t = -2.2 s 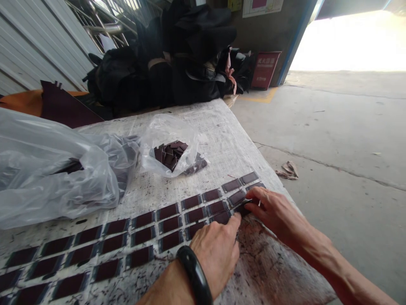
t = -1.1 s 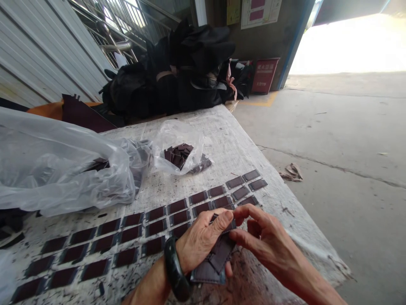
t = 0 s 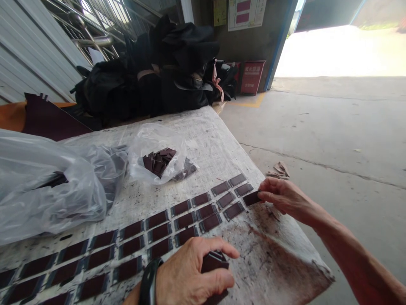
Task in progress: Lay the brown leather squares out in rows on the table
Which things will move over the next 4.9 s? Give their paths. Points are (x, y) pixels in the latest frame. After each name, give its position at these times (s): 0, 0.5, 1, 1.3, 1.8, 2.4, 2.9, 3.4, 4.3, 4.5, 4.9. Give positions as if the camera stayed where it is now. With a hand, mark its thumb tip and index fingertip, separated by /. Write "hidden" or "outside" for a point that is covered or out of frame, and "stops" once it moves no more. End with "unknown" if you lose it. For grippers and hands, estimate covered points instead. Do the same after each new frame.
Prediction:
stack of brown leather squares: (214, 269) (213, 278) (211, 284) (203, 298) outside outside outside hidden outside outside hidden
brown leather square: (252, 198) (252, 199) (250, 200) (248, 202) (248, 207) (248, 207) hidden hidden hidden hidden hidden
left hand: (232, 279)/(236, 261) (234, 304)/(241, 281) outside/(238, 288) outside/(231, 298) (177, 302)/(197, 275) outside outside unknown
right hand: (257, 195)/(261, 197) (257, 196)/(262, 197) (256, 196)/(259, 198) (257, 196)/(259, 198) (239, 217)/(235, 207) outside outside outside outside outside unknown

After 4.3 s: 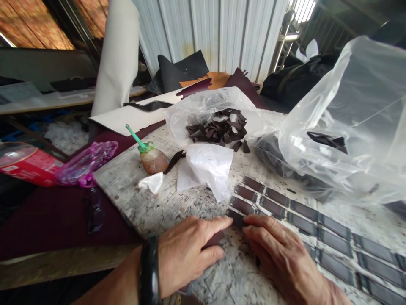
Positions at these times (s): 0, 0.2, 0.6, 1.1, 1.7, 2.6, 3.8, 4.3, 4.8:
stack of brown leather squares: (214, 241) (216, 240) (215, 268) (236, 303) (207, 290) (207, 269) (235, 292) hidden hidden
brown leather square: hidden hidden hidden (241, 282) (257, 250) (230, 239) stops
brown leather square: hidden hidden hidden hidden hidden hidden outside (269, 239) (268, 239)
left hand: (223, 249)/(233, 219) (222, 245)/(232, 221) (235, 279)/(239, 217) outside/(282, 286) (227, 300)/(232, 264) (212, 281)/(228, 241) (264, 276)/(253, 264) (254, 274)/(260, 249) (246, 267)/(263, 245)
right hand: (257, 239)/(245, 239) (255, 244)/(243, 240) (246, 252)/(242, 252) (247, 293)/(236, 281) (285, 276)/(278, 275) (254, 273)/(235, 266) (281, 304)/(275, 300) (302, 270)/(287, 268) (307, 279)/(281, 267)

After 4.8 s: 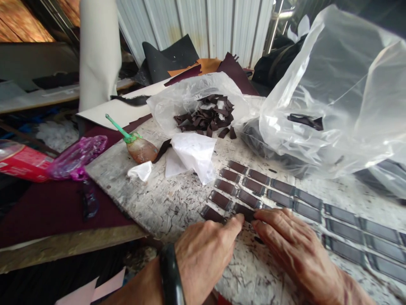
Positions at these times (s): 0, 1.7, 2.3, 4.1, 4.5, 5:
stack of brown leather squares: hidden (207, 261) (209, 263) hidden (240, 274) (237, 254)
brown leather square: hidden (251, 268) (242, 236) (238, 229) stops
left hand: (224, 237)/(241, 219) (231, 253)/(229, 246) (225, 262)/(232, 257) (224, 261)/(236, 239) (271, 262)/(268, 271) (262, 253)/(258, 258)
right hand: (271, 240)/(254, 234) outside/(277, 291) outside/(256, 261) (252, 268)/(239, 262) (254, 295)/(257, 302) (286, 245)/(287, 257)

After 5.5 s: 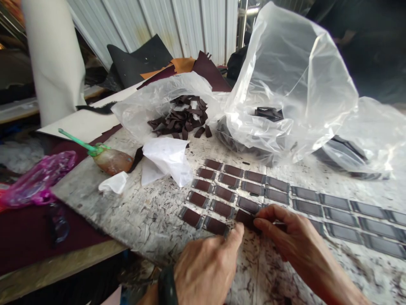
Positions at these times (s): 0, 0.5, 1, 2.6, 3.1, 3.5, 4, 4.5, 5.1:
brown leather square: hidden hidden hidden hidden hidden hidden (235, 278) (245, 272) (252, 251)
left hand: (223, 250)/(241, 225) (222, 252)/(235, 231) (227, 256)/(243, 234) (222, 249)/(241, 220) (226, 246)/(240, 218) outside/(239, 249) outside/(246, 256) (244, 291)/(251, 292) (223, 263)/(235, 244)
right hand: (256, 218)/(257, 230) (267, 223)/(262, 221) (274, 274)/(255, 242) (276, 263)/(255, 240) (269, 251)/(251, 240) unknown

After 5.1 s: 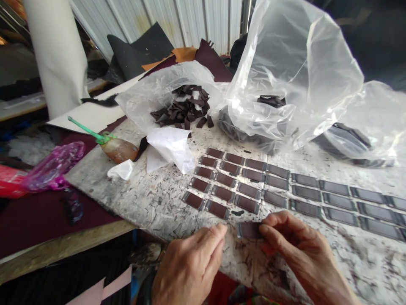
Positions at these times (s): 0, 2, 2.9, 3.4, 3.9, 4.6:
brown leather square: (250, 230) (242, 218) stops
left hand: (222, 239)/(234, 223) (272, 256)/(270, 251) (258, 230)/(264, 250) (264, 243)/(273, 215) (260, 243)/(271, 214) (268, 275)/(272, 215)
right hand: (260, 228)/(262, 233) (275, 269)/(272, 271) (300, 221)/(294, 222) (296, 221)/(291, 220) (293, 216)/(289, 224) (295, 267)/(284, 271)

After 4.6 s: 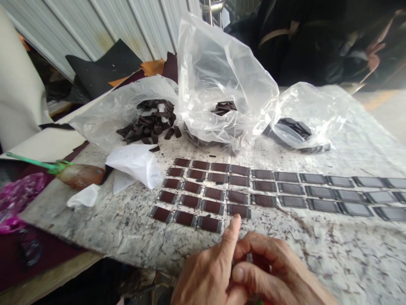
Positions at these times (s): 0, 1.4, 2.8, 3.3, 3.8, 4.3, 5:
brown leather square: hidden hidden hidden hidden (267, 238) (290, 258) (265, 213)
left hand: (227, 276)/(233, 216) (219, 269)/(234, 234) (235, 262)/(242, 240) (267, 267)/(262, 238) (271, 238)/(265, 260) (275, 258)/(297, 247) (242, 235)/(260, 214)
right hand: (238, 265)/(234, 270) (249, 231)/(245, 225) unknown

